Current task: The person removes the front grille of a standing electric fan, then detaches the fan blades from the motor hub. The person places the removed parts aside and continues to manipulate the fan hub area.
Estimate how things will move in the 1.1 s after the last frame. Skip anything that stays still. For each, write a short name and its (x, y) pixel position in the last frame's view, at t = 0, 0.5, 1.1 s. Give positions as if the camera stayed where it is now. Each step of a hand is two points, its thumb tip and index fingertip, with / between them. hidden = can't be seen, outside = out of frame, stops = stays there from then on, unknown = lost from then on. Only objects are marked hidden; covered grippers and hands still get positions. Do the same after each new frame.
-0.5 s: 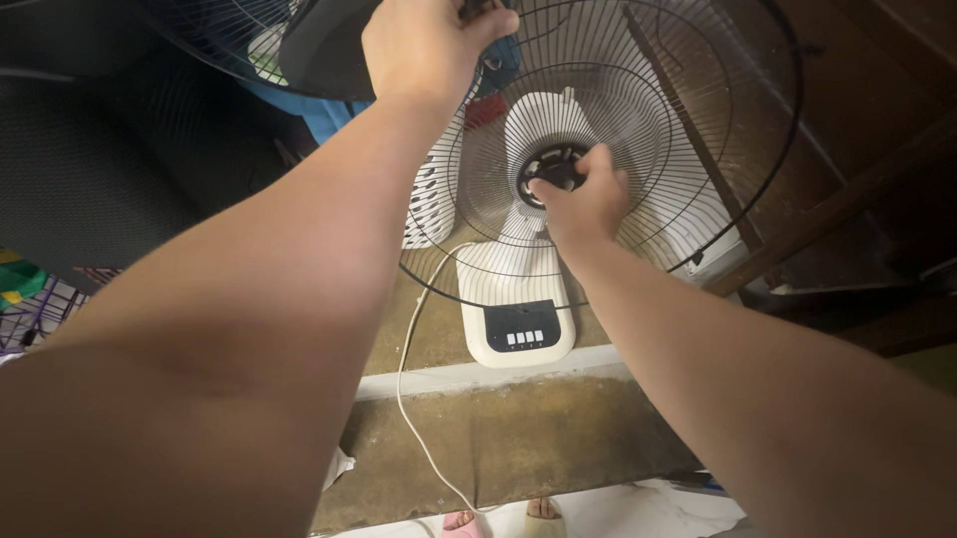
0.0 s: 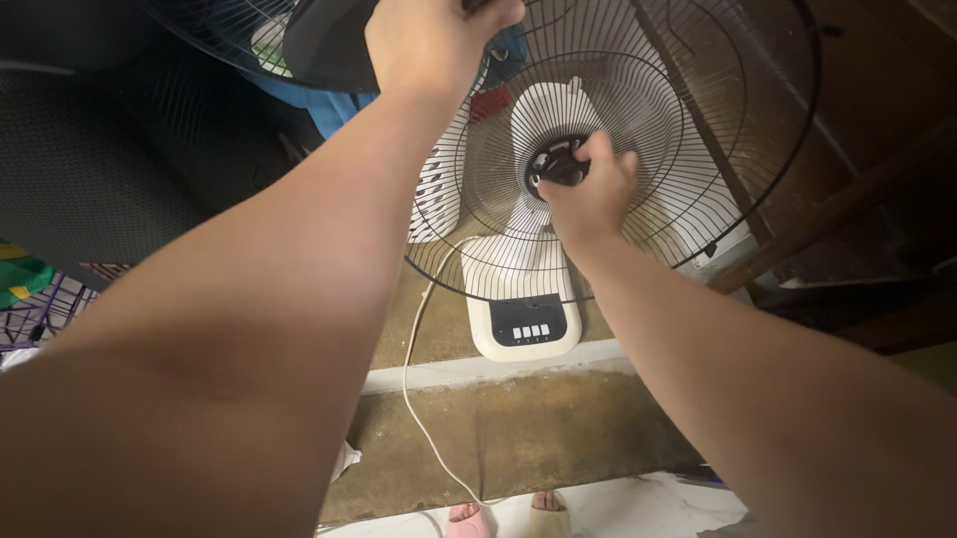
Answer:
right hand: (546, 192)/(576, 160) (535, 178)/(596, 163) (545, 169)/(596, 170)

